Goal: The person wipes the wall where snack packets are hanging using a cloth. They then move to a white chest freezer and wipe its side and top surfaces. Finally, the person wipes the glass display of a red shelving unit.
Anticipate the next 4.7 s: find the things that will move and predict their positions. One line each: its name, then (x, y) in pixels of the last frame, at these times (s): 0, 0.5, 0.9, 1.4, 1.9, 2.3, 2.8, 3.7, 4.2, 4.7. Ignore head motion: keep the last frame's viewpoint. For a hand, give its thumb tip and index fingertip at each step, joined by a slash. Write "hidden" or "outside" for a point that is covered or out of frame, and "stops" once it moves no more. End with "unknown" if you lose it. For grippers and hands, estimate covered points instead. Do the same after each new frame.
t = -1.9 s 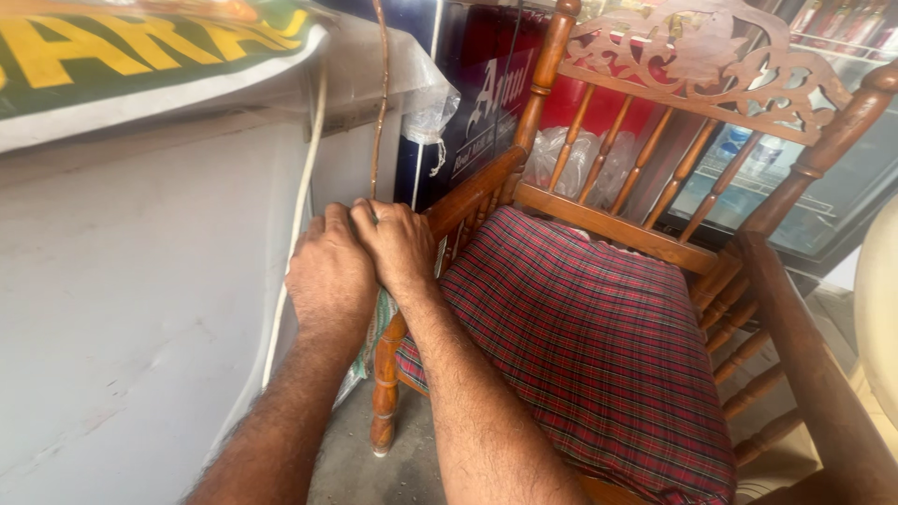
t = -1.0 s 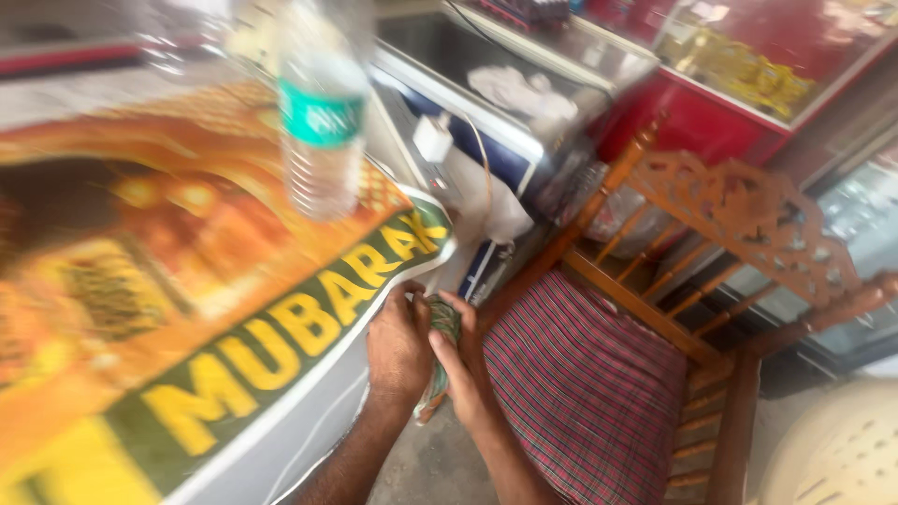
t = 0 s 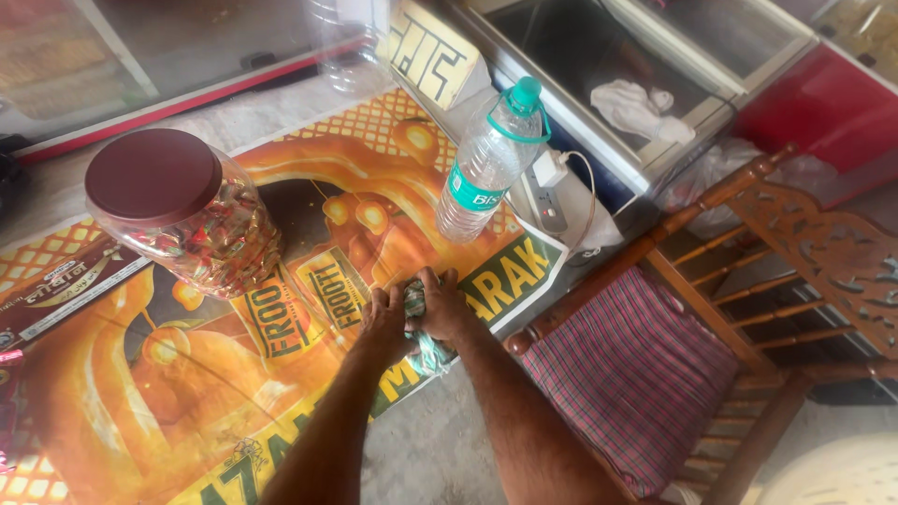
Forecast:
green checked cloth: (420, 320) (421, 323) (418, 318) (415, 317) (416, 313) (411, 310) (437, 312) (634, 431) outside outside
left hand: (415, 351)/(409, 282) (418, 349)/(405, 280) (416, 341)/(405, 277) (410, 328)/(406, 279) (413, 316)/(407, 278) (406, 318)/(405, 283) (420, 287)/(446, 288) (628, 355)/(642, 340) outside unknown
right hand: (409, 327)/(422, 278) (410, 323)/(418, 276) (409, 320)/(415, 276) (407, 316)/(413, 278) (409, 315)/(418, 271) (407, 320)/(417, 288) (455, 329)/(463, 291) (678, 493)/(662, 464) outside outside

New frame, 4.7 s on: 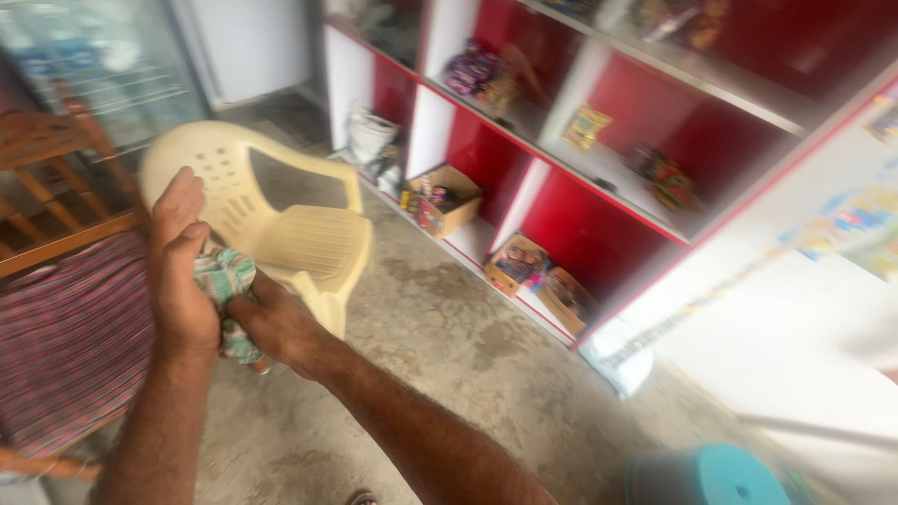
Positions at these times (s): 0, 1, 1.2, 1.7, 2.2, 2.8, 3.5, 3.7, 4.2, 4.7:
green checked cloth: (229, 295) (348, 187) (323, 179) (413, 133) (553, 121) (708, 79) hidden hidden hidden hidden
sliding glass cabinet door: (659, 77) (659, 77) (659, 77) (659, 77) (659, 77) (659, 77) (654, 60) (630, 60) (596, 18) outside
left hand: (196, 238)/(193, 180) (350, 196)/(348, 172) (314, 165)/(319, 150) (401, 126)/(411, 115) (534, 112)/(541, 101) (696, 74)/(718, 48) (740, 45)/(758, 37) (719, 45)/(738, 34) (677, 20)/(689, 9) (635, 14)/outside
right hand: (236, 295)/(231, 283) (350, 187)/(322, 188) (336, 188)/(324, 192) (409, 136)/(409, 140) (548, 109)/(574, 103) (693, 89)/(739, 60) (712, 65)/(730, 43) (707, 64)/(724, 45) (664, 53)/(671, 45) (634, 46)/(638, 38)

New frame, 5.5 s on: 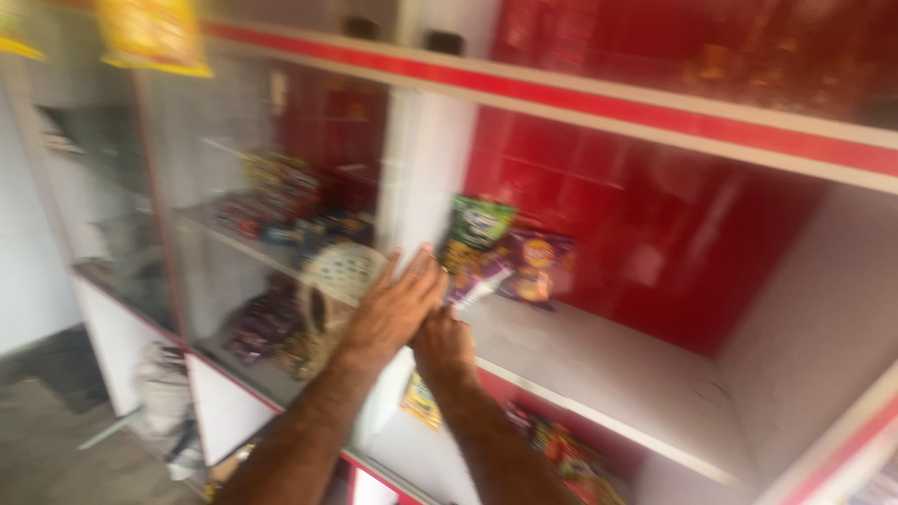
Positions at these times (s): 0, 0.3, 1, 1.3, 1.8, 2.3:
green checked cloth: hidden hidden hidden hidden (407, 498) outside
sliding glass cabinet door: (358, 274) (477, 313) (557, 353) (540, 351) (440, 364) (440, 364)
left hand: (410, 303)/(442, 273) (439, 330)/(475, 282) (599, 418)/(615, 346) (621, 425)/(659, 378) (385, 463)/(376, 398) outside
right hand: (423, 346)/(434, 331) (457, 360)/(458, 325) (583, 427)/(596, 395) (598, 425)/(616, 401) (376, 487)/(386, 438) outside

